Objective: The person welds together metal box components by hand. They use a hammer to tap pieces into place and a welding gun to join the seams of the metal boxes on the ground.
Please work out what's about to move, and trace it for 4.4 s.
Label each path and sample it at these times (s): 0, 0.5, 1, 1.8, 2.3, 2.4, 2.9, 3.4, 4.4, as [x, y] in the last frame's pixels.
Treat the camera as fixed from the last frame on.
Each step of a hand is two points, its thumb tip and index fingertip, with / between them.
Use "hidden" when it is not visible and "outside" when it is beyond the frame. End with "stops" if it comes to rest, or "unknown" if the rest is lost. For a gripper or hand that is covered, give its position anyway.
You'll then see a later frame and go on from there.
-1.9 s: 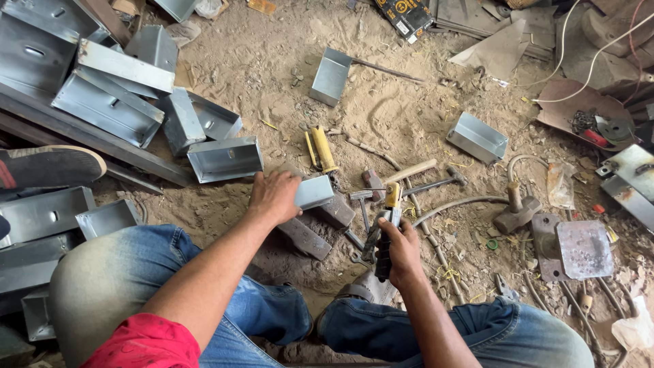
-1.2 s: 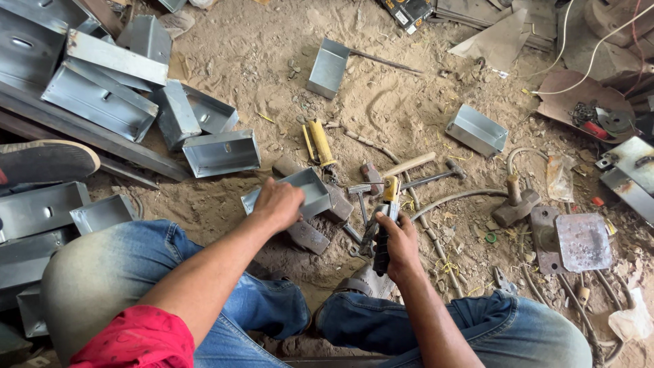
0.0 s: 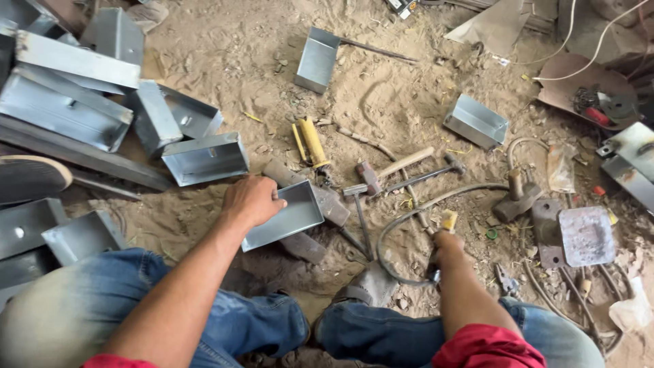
open rectangular galvanized metal box: [282, 216] [284, 215] [282, 216] [275, 222] [272, 225] [274, 223] [280, 220] [283, 218] [295, 218]
yellow and black welding electrode holder with cable: [441, 245] [427, 258] stops
steel hammer with hollow cylindrical head: [362, 217] [362, 217] [356, 209] [372, 210] [403, 112] [383, 149] [345, 276] [323, 283] [329, 276]
left hand: [285, 205]/[273, 201] [290, 203]/[280, 200] [288, 204]/[278, 201] [293, 200]/[279, 201] [293, 208]/[280, 204] [292, 207]/[279, 201] [271, 197]/[276, 183] [260, 200]/[267, 197] [270, 187]/[270, 198]
right hand: [437, 233]/[443, 236] [440, 230]/[447, 231] [352, 220]/[361, 214] [373, 212]/[381, 208] [406, 127]/[393, 132] [385, 159]/[381, 163] [363, 260]/[353, 263] [343, 257]/[337, 273] [351, 256]/[354, 263]

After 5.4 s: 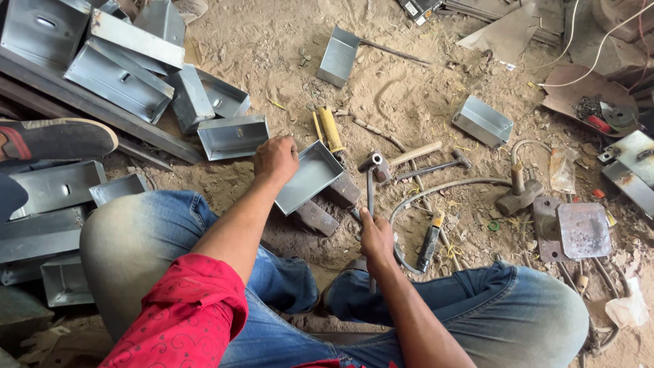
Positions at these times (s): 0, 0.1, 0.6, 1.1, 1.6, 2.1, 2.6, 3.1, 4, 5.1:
open rectangular galvanized metal box: [306, 179] [306, 177] [306, 176] [308, 167] [299, 167] [301, 171] [299, 174] [286, 171] [294, 174] [311, 170]
steel hammer with hollow cylindrical head: [370, 199] [370, 198] [369, 195] [384, 187] [352, 198] [357, 198] [378, 194] [345, 207] [359, 206] [365, 207]
left hand: [292, 152]/[292, 152] [294, 151]/[294, 151] [297, 156]/[294, 152] [285, 163]/[279, 160] [274, 165]/[271, 161] [276, 171]/[255, 153] [275, 173]/[262, 158] [257, 163]/[254, 151] [264, 169]/[261, 156] [310, 169]/[313, 160]
right hand: [365, 209]/[358, 223] [363, 208]/[357, 220] [363, 205]/[359, 214] [385, 201]/[374, 220] [358, 216]/[352, 232] [361, 215]/[355, 233] [377, 214]/[369, 230] [349, 221]/[351, 239] [361, 224]/[362, 233] [363, 216]/[352, 230]

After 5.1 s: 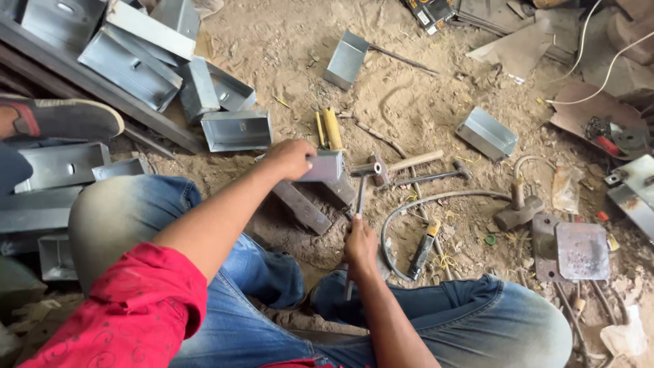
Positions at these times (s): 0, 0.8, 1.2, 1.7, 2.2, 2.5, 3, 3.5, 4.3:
open rectangular galvanized metal box: [309, 167] [307, 173] [303, 170] [307, 149] [289, 160] [293, 160] [288, 161] [286, 153] [285, 156]
steel hammer with hollow cylindrical head: [360, 206] [354, 201] [356, 199] [360, 189] [334, 203] [345, 197] [337, 196] [319, 206] [344, 195]
left hand: [308, 166]/[311, 157] [314, 176]/[314, 170] [305, 184]/[315, 156] [312, 165]/[301, 161] [305, 184]/[291, 187] [306, 186]/[291, 188] [304, 186]/[288, 190] [301, 178]/[285, 178] [301, 182]/[287, 186]
right hand: [357, 215]/[346, 228] [355, 211]/[345, 227] [356, 208]/[347, 223] [360, 201]/[349, 217] [340, 219]/[340, 231] [351, 216]/[347, 229] [339, 217]/[342, 230] [325, 223]/[333, 231] [340, 209]/[343, 223]

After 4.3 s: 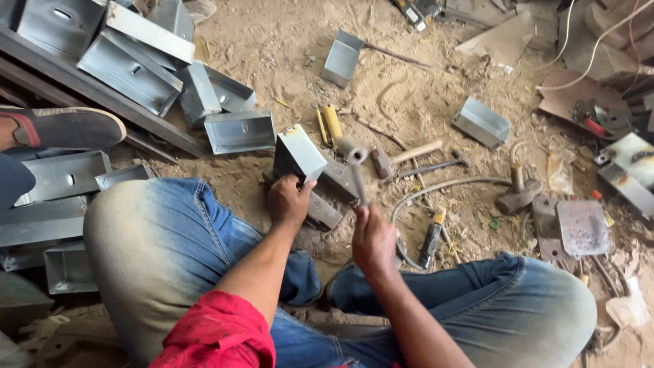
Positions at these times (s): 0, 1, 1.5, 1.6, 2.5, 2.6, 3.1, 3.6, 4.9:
open rectangular galvanized metal box: [298, 155] [301, 153] [307, 158] [306, 156] [302, 154] [305, 158] [305, 158] [302, 158] [315, 158]
steel hammer with hollow cylindrical head: [361, 190] [347, 187] [338, 202] [344, 193] [335, 186] [345, 189] [347, 189] [349, 192] [364, 231]
left hand: [315, 181]/[301, 185] [316, 180]/[301, 186] [321, 181]/[307, 186] [324, 182]/[309, 187] [318, 181]/[305, 186] [320, 182]/[306, 188] [320, 185]/[306, 190] [318, 183]/[306, 186] [319, 149]/[313, 146]
right hand: [358, 204]/[360, 219] [354, 210]/[356, 222] [355, 215]/[356, 228] [353, 215]/[358, 227] [345, 210]/[349, 223] [349, 209]/[350, 222] [355, 213]/[354, 226] [356, 213]/[357, 230] [359, 226]/[359, 229]

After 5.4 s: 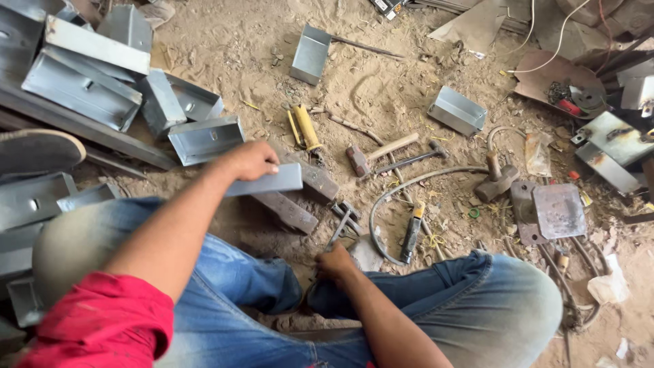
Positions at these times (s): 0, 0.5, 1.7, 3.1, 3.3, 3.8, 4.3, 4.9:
open rectangular galvanized metal box: [264, 180] [271, 181] [269, 178] [269, 178] [269, 178] [281, 174] [279, 178] [276, 187]
yellow and black welding electrode holder with cable: [412, 233] [412, 233] [417, 232] [339, 191] [343, 186] [337, 176] stops
left hand: [278, 173]/[279, 166] [283, 170]/[282, 167] [275, 118]/[274, 114] [334, 207]/[329, 201] [327, 214]/[319, 200] [285, 189]/[277, 166] [261, 184]/[273, 168] [270, 177]/[272, 175]
right hand: [318, 257]/[325, 249] [316, 227]/[318, 227] [418, 222]/[424, 230] [321, 220]/[341, 191] [325, 202]/[340, 191] [323, 192]/[338, 189] [324, 195]/[337, 194] [325, 195]/[337, 195]

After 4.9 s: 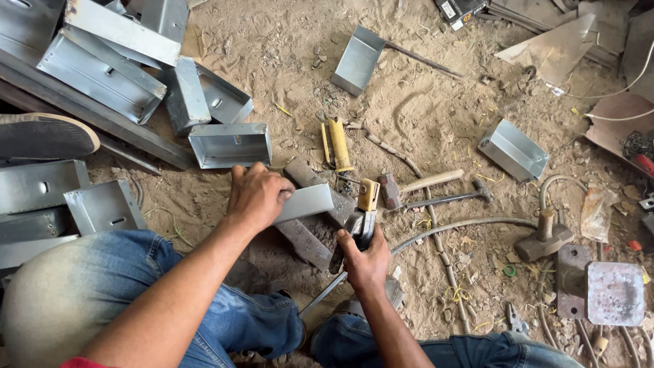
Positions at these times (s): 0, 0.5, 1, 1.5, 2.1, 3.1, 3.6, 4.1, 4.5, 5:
left hand: [286, 196]/[289, 194] [286, 188]/[279, 181] stops

